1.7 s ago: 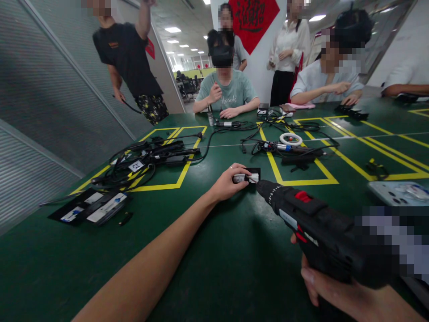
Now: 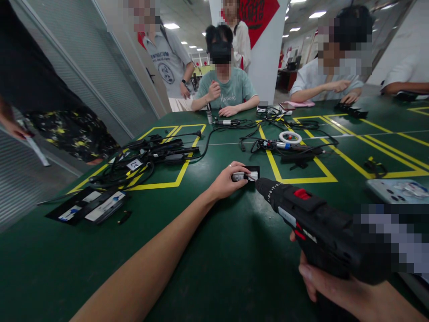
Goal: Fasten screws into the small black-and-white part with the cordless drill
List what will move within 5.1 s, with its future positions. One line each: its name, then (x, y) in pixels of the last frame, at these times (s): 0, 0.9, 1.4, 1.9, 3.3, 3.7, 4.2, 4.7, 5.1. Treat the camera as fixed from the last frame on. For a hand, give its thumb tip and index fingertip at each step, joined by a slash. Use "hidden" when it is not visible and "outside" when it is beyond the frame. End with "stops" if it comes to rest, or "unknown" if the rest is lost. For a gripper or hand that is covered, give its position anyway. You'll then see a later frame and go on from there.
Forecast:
right hand: (297, 259)/(315, 295) (295, 262)/(318, 301) (293, 262)/(296, 275) (294, 262)/(314, 293) (293, 264)/(284, 247) (294, 264)/(281, 231) (299, 263)/(293, 231) (300, 275)/(287, 253) (298, 271)/(287, 251)

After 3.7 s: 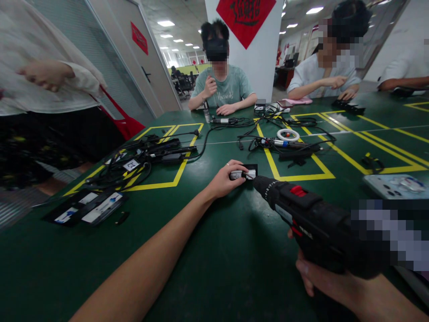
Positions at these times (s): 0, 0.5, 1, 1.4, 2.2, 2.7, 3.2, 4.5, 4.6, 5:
right hand: (291, 260)/(278, 229) (296, 259)/(291, 227) (297, 271)/(284, 250) (295, 268)/(284, 248) (301, 264)/(287, 239) (302, 263)/(291, 242) stops

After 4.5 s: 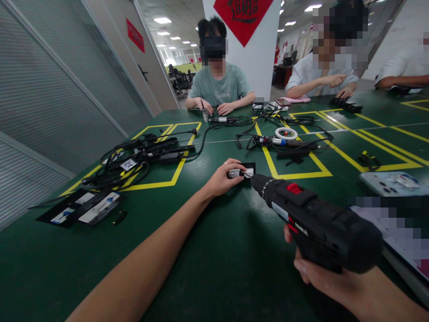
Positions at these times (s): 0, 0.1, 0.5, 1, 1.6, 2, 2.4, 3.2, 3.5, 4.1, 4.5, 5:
right hand: (300, 260)/(290, 241) (299, 259)/(288, 241) (298, 261)/(287, 239) (302, 256)/(288, 243) (299, 255)/(289, 241) (299, 256)/(289, 242) (296, 258)/(283, 233) (294, 256)/(285, 238) (297, 255)/(288, 235) (302, 257)/(292, 233) stops

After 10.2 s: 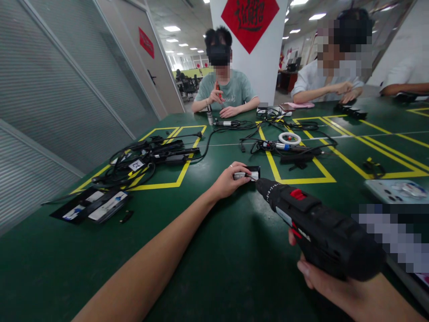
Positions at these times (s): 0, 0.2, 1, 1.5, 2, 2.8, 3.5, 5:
right hand: (296, 259)/(282, 236) (296, 258)/(284, 234) (306, 259)/(293, 244) (306, 260)/(294, 246) (291, 258)/(287, 244) (301, 256)/(291, 239) (299, 258)/(292, 240) (298, 259)/(290, 240)

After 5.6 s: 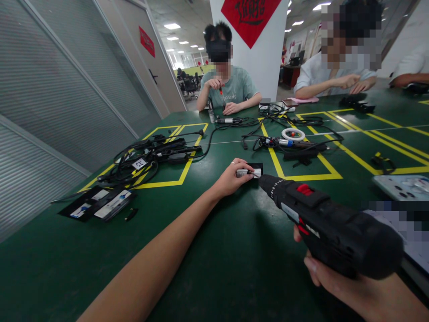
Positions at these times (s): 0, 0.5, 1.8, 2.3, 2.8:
right hand: (313, 265)/(302, 244) (305, 259)/(294, 236) (304, 255)/(298, 239) (303, 255)/(298, 239) (305, 251)/(299, 236)

